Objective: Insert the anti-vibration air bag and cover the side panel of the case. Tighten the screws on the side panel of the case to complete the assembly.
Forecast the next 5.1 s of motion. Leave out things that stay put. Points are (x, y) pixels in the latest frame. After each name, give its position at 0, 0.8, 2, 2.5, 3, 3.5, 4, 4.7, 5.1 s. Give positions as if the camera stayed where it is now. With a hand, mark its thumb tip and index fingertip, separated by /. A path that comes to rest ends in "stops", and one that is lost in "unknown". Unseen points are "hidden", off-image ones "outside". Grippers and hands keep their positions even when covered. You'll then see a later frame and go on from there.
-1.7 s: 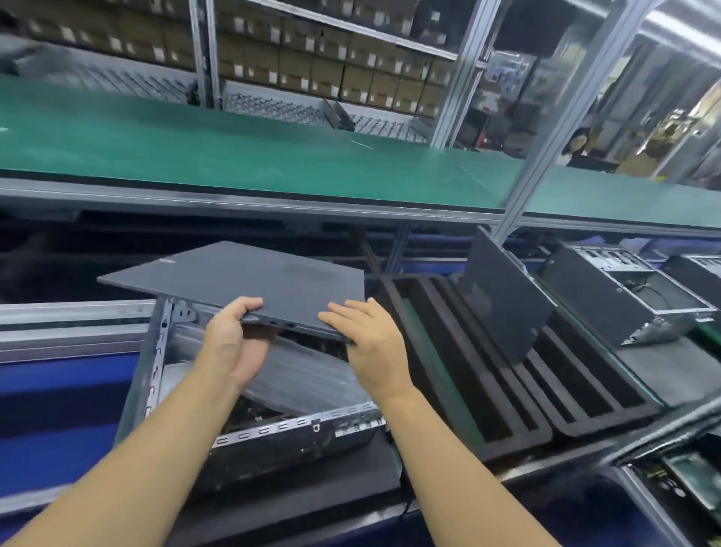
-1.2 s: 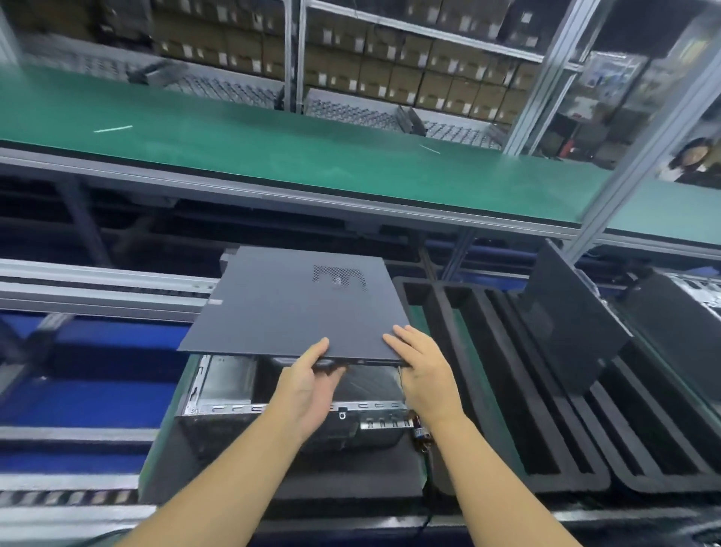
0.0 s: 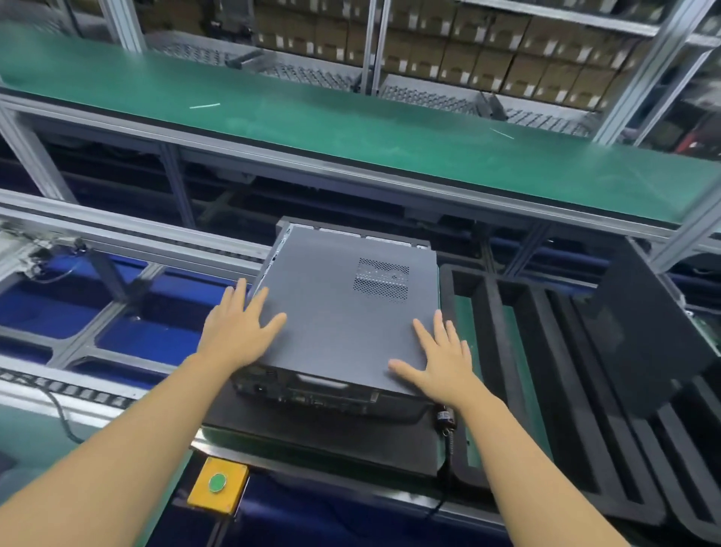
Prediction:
left hand: (281, 318)/(262, 292) (270, 356)/(294, 319) (293, 369)/(303, 305) (294, 361)/(304, 308) (288, 362)/(283, 299) (289, 360)/(273, 295) (284, 358)/(274, 303) (449, 339)/(434, 358) (499, 376)/(504, 380)
right hand: (389, 358)/(412, 320) (396, 335)/(422, 308) (391, 327)/(419, 302) (367, 379)/(377, 317) (373, 378)/(391, 319) (374, 377)/(399, 322) (380, 376)/(400, 328) (526, 408)/(513, 401) (485, 441)/(479, 439)

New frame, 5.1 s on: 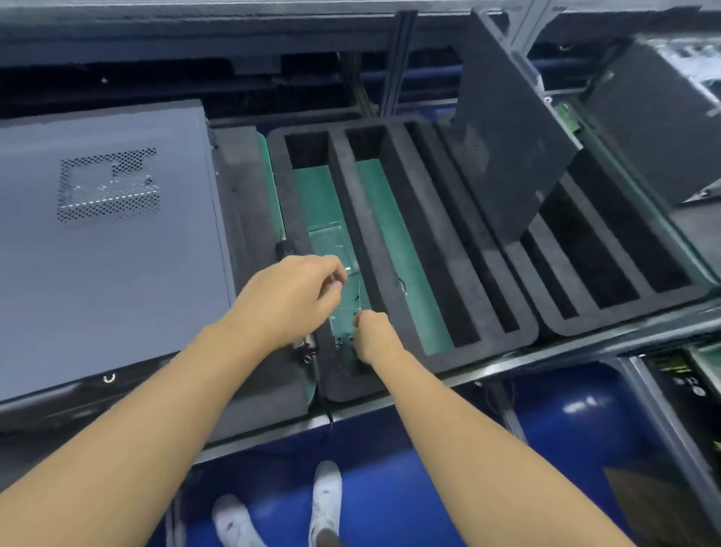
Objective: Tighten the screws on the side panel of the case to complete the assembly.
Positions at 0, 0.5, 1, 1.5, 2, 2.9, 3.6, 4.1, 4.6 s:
black corded electric screwdriver: (302, 343) (302, 343) (302, 343) (302, 343) (297, 284) (157, 330) (148, 371) (195, 440) (246, 523)
small metal screw: hidden hidden (290, 229) (197, 241) (117, 238) (48, 220) (54, 252) (148, 284) (193, 376)
left hand: (333, 278)/(343, 280) (318, 262)/(330, 264) (283, 229)/(293, 227) (192, 244)/(194, 234) (112, 245)/(113, 232) (37, 220)/(59, 210) (39, 240)/(69, 243) (168, 258)/(178, 268) (212, 358)/(228, 296)
right hand: (364, 335)/(360, 333) (354, 319)/(351, 321) (293, 230)/(303, 212) (271, 252)/(254, 233) (291, 311)/(311, 292) (175, 371)/(161, 309) (150, 404)/(145, 320) (180, 475)/(204, 384) outside/(265, 456)

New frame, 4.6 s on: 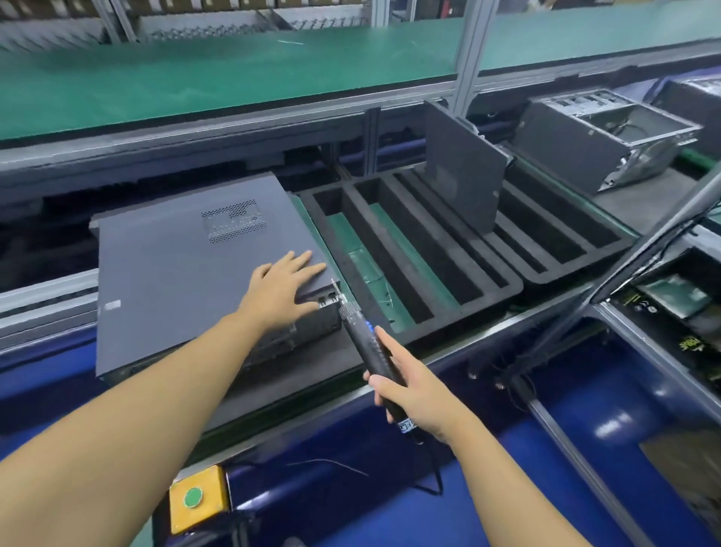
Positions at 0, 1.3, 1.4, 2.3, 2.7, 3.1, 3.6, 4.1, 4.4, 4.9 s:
black corded electric screwdriver: (374, 359) (364, 358) (364, 357) (393, 323) (431, 268) (439, 263) (438, 271) (436, 263) (431, 253) (384, 306)
small metal screw: hidden hidden hidden hidden hidden hidden hidden hidden (387, 206) (339, 235)
left hand: (320, 303)/(323, 265) (322, 294)/(321, 263) (323, 293)/(322, 262) (338, 278)/(340, 275) (369, 254)/(382, 261) (371, 282)/(373, 285) (369, 292)/(371, 296) (392, 255)/(396, 254) (385, 206)/(382, 205) (336, 239)/(342, 232)
right hand: (368, 378)/(375, 326) (358, 369)/(362, 322) (357, 368)/(360, 323) (381, 346)/(387, 296) (420, 286)/(420, 256) (432, 278)/(429, 249) (435, 286)/(429, 258) (432, 279)/(425, 250) (426, 276)/(418, 239) (381, 336)/(372, 278)

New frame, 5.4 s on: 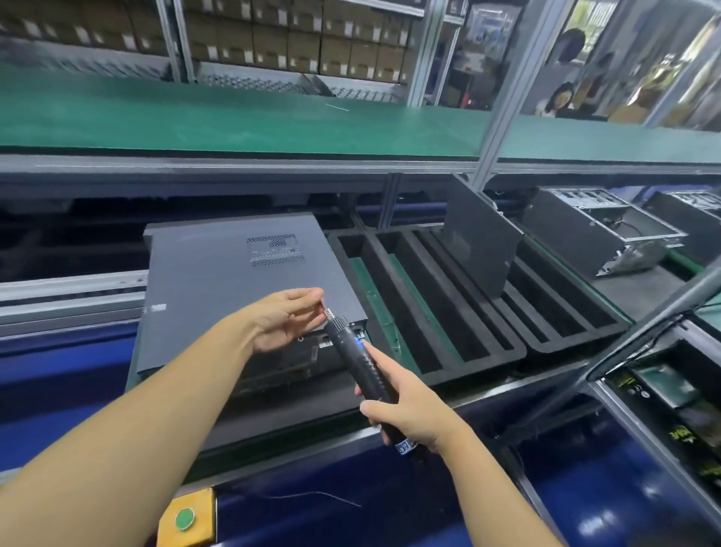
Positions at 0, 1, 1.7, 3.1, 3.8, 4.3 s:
black corded electric screwdriver: (367, 377) (244, 428) (242, 462) (240, 455) (231, 453) (231, 453)
small metal screw: (321, 300) (204, 339) (212, 366) stops
left hand: (320, 296)/(325, 297) (216, 353)/(218, 359) (198, 363)/(200, 325) (211, 355)/(205, 322) stops
right hand: (362, 406)/(355, 338) (226, 470)/(239, 389) (220, 499)/(238, 417) (217, 491)/(239, 411) (204, 477)/(221, 418) (203, 475)/(217, 417)

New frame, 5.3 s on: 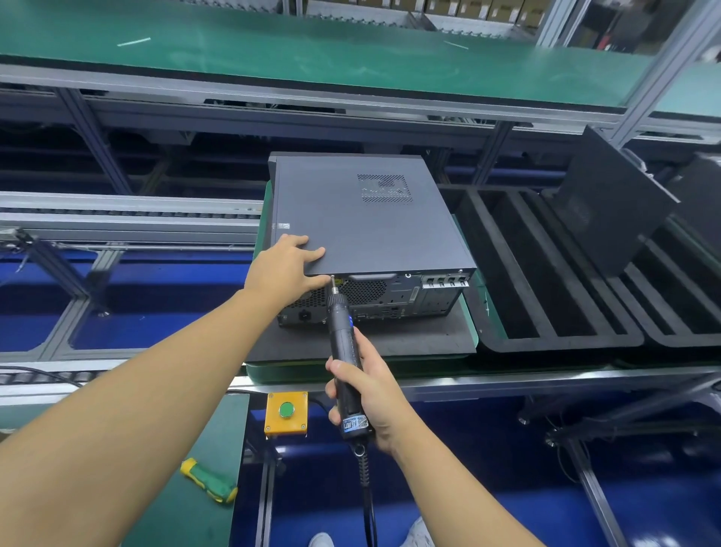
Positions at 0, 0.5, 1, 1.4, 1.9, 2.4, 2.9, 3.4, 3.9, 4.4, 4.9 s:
black corded electric screwdriver: (345, 359) (358, 372) (403, 328) (478, 290) (530, 266) (463, 221) (204, 395) (149, 500) (150, 509) (160, 504) (160, 504)
left hand: (332, 276)/(322, 246) (335, 276)/(321, 248) (350, 269)/(337, 257) (465, 244)/(469, 261) (525, 236)/(512, 236) (448, 193)/(453, 200) (179, 360)/(216, 359) (152, 484)/(155, 474) (154, 485)/(153, 485) (190, 419)/(196, 428) (239, 421)/(242, 412)
right hand: (323, 369)/(338, 325) (336, 393)/(349, 336) (380, 345)/(392, 295) (462, 295)/(469, 262) (513, 268)/(509, 258) (444, 229)/(431, 216) (196, 403)/(181, 385) (153, 498)/(157, 485) (157, 508)/(157, 500) (229, 423)/(216, 418) (314, 409)/(290, 399)

